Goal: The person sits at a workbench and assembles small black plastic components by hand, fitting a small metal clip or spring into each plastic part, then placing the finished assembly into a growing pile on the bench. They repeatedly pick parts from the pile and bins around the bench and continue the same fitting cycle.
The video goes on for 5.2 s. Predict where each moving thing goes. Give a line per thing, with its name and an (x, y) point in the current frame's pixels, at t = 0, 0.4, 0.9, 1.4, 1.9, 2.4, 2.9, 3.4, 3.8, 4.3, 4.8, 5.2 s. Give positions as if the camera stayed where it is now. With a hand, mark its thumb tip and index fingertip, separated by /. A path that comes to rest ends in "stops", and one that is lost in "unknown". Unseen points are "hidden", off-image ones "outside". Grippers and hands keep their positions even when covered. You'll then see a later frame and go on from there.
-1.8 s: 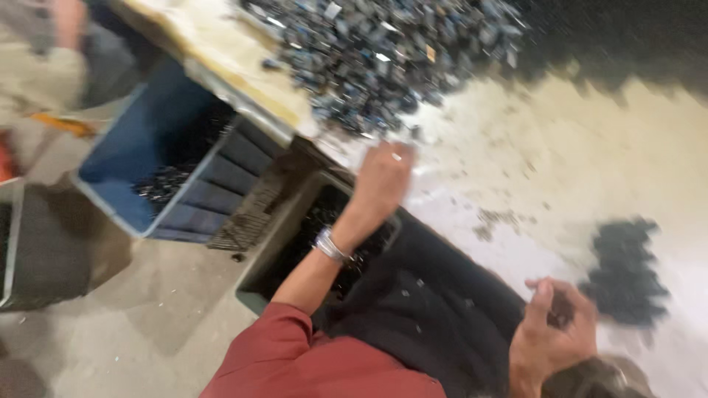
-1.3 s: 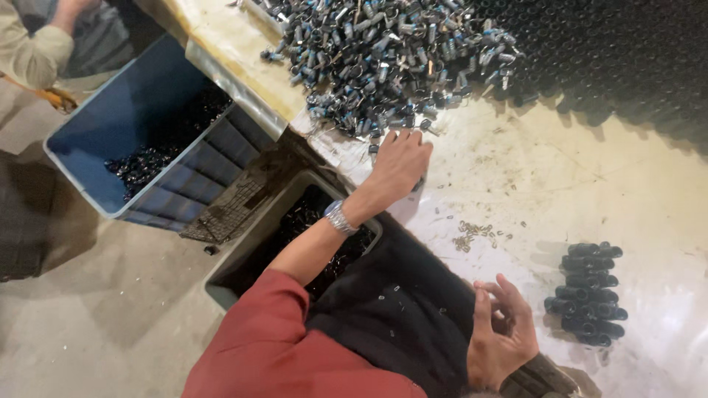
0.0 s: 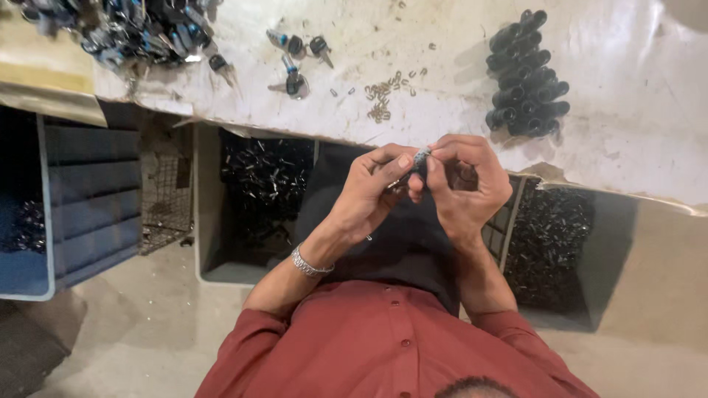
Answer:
lock cylinder with keys: (420, 163) (431, 167) (502, 182) (481, 174) (378, 199) hidden hidden hidden hidden hidden hidden hidden
lock cylinder with keys: (294, 44) (294, 44) (294, 44) (294, 44) (294, 44) (296, 31) (359, 103) (420, 173) (439, 196) (515, 194) (461, 188) (373, 184)
black cylindrical lock housing: hidden hidden hidden (466, 144) (361, 194) hidden hidden hidden hidden hidden hidden hidden
black cylindrical lock housing: hidden hidden hidden hidden hidden hidden hidden hidden hidden (504, 124) (444, 174) (353, 178)
left hand: (405, 159)/(419, 159) (421, 172)/(425, 166) (490, 59)/(496, 33) (449, 148)/(481, 112) (354, 184)/(372, 159) (280, 34)/(277, 13) (345, 109)/(345, 105) (409, 164)/(421, 164) (438, 202)/(427, 194) (503, 137)/(509, 112) (428, 181)/(458, 147) (397, 202)/(423, 176)
right hand: (432, 156)/(443, 152) (440, 171)/(451, 167) (510, 187)/(505, 175) (488, 179)/(486, 167) (397, 189)/(403, 172) (399, 166)/(419, 107) (424, 167)/(425, 154) (431, 169)/(441, 163) (445, 193)/(449, 178) (529, 204)/(525, 173) (477, 192)/(463, 170) (418, 194)/(427, 184)

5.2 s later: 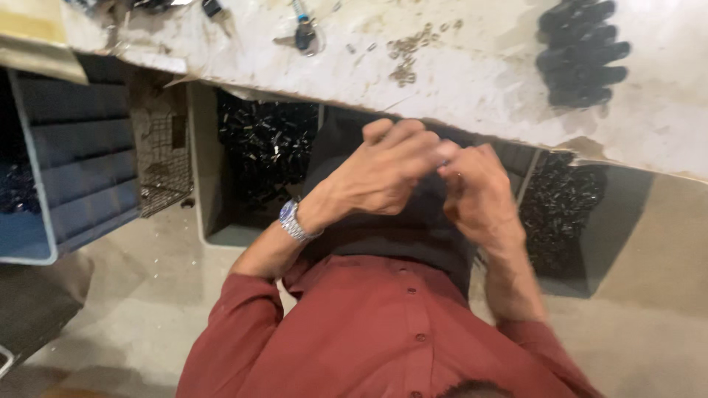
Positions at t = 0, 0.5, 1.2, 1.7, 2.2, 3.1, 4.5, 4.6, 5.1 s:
lock cylinder with keys: (390, 154) (267, 145) hidden hidden hidden hidden hidden hidden hidden
lock cylinder with keys: (304, 32) (304, 32) (426, 133) (453, 147) (490, 171) (470, 164) hidden hidden hidden
lock cylinder with keys: (211, 8) (211, 8) (211, 8) (211, 8) (211, 8) (211, 8) (305, 77) (334, 79) (422, 151)
black cylindrical lock housing: (369, 149) (255, 149) hidden hidden hidden hidden hidden hidden hidden
left hand: (414, 175)/(446, 148) (280, 131)/(288, 110) (412, 136)/(423, 124) (446, 155)/(452, 143) (485, 181)/(496, 164) (451, 167)/(488, 132) (326, 99)/(338, 76) (335, 96)/(345, 74) (411, 154)/(410, 147)
right hand: (441, 169)/(451, 157) (401, 139)/(411, 102) (447, 132)/(458, 128) (467, 150)/(479, 146) (505, 174)/(515, 154) (481, 177)/(486, 166) (461, 129)/(465, 121) (458, 132)/(458, 127) (431, 154)/(444, 149)

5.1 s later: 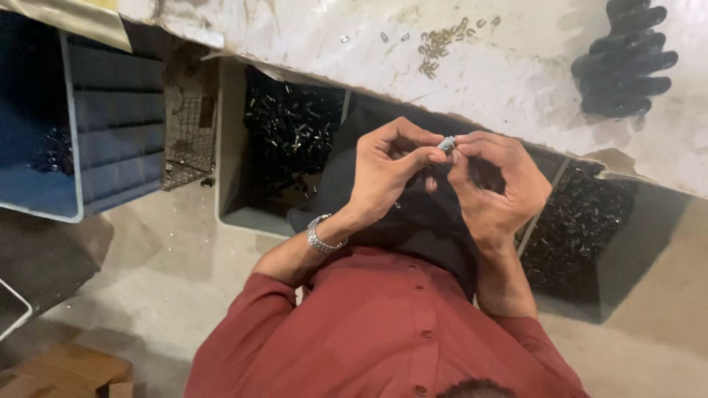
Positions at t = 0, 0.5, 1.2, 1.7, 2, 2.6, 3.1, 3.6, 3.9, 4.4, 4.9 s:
lock cylinder with keys: (446, 146) (480, 168) (517, 175) (577, 187) (595, 177) (479, 164) (328, 156) hidden hidden hidden hidden
lock cylinder with keys: hidden hidden hidden hidden hidden hidden hidden hidden outside (428, 138) (437, 152)
black cylindrical lock housing: hidden hidden hidden (609, 69) (557, 96) (408, 120) (308, 137) hidden hidden hidden hidden
left hand: (434, 148)/(434, 142) (478, 177)/(462, 168) (514, 179)/(500, 178) (574, 93)/(590, 53) (571, 108)/(559, 92) (464, 162)/(506, 139) (321, 130)/(333, 103) outside (330, 6)/outside (431, 104)/(439, 88) (453, 130)/(445, 102)
right hand: (455, 149)/(469, 145) (481, 173)/(491, 159) (526, 183)/(540, 181) (603, 196)/(585, 178) (609, 182)/(604, 146) (486, 175)/(484, 161) (419, 142)/(433, 103) (510, 101)/(512, 99) (491, 115)/(503, 107) (460, 129)/(473, 124) (461, 137)/(475, 132)

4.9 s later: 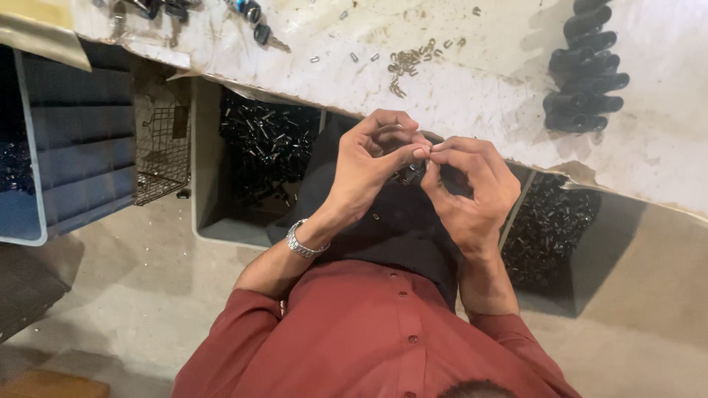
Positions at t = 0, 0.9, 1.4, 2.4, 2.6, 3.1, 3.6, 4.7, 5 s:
lock cylinder with keys: (407, 171) (447, 158) (462, 169) (533, 194) (566, 210) (554, 175) (521, 186) hidden hidden
lock cylinder with keys: (250, 11) (250, 11) (250, 11) (250, 11) (250, 11) (250, 11) (250, 11) (270, 30) (275, 35)
black cylindrical lock housing: hidden hidden hidden (578, 64) (576, 61) (551, 98) (498, 162) hidden hidden
left hand: (422, 151)/(414, 122) (435, 168)/(433, 99) (446, 172)/(436, 106) (546, 90)/(549, 69) (572, 76)/(577, 49) (525, 113)/(535, 84) (491, 172)/(525, 140) outside (273, 53)/(268, 22)
right hand: (429, 158)/(441, 155) (454, 165)/(467, 160) (477, 171)/(487, 168) (562, 193)/(540, 181) (600, 210)/(559, 198) (561, 186)/(568, 151) (535, 198)/(531, 186) (424, 134)/(431, 130) (439, 128)/(443, 118)

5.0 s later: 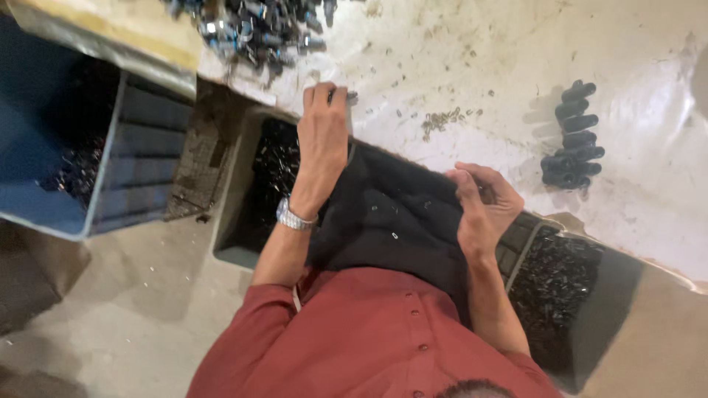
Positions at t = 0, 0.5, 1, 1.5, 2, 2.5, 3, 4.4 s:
lock cylinder with keys: (344, 97) (466, 192) (522, 216) (564, 231) (499, 188) (442, 217) hidden hidden
black cylindrical lock housing: (582, 90) (582, 90) (582, 90) (564, 85) (461, 173) (417, 208) hidden hidden
left hand: (342, 109)/(343, 88) (455, 206)/(465, 188) (493, 225)/(529, 218) (595, 103)/(616, 83) (488, 190)/(500, 172) (420, 214)/(430, 199) (342, 88)/(351, 67) (425, 168)/(430, 151)
right hand: (461, 173)/(465, 167) (479, 190)/(484, 191) (524, 219)/(516, 209) (564, 239)/(576, 212) (504, 203)/(506, 194) (419, 227)/(427, 201) (433, 162)/(440, 133) (456, 152)/(465, 142)

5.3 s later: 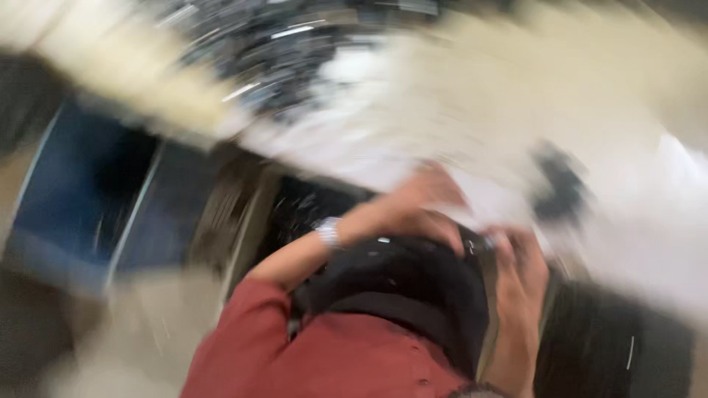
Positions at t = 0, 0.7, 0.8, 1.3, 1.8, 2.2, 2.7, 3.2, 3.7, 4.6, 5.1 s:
lock cylinder with keys: (481, 243) (534, 269) (516, 259) (451, 262) hidden hidden hidden hidden hidden hidden hidden
lock cylinder with keys: hidden (339, 91) (339, 91) (339, 91) (339, 91) (351, 124) (406, 221) (412, 235) (426, 240) (456, 256) (553, 287)
black cylindrical lock housing: hidden (516, 215) (491, 229) hidden hidden hidden hidden hidden hidden hidden hidden
left hand: (447, 240)/(464, 210) (521, 218)/(507, 202) (489, 232)/(484, 221) (426, 258)/(446, 251) (341, 138)/(341, 117) (359, 133)/(358, 118) (402, 225)/(407, 220) (413, 225)/(416, 235) (438, 227)/(441, 237) (449, 252)/(448, 249) (498, 193)/(510, 185)
right hand: (506, 243)/(499, 237) (542, 279)/(545, 270) (524, 273)/(524, 266) (436, 259)/(448, 248) (445, 231)/(450, 220) (470, 242)/(473, 237) (433, 235)/(440, 229) (436, 245)/(449, 239) (461, 243)/(472, 239) (461, 257)/(470, 252) (561, 288)/(562, 266)

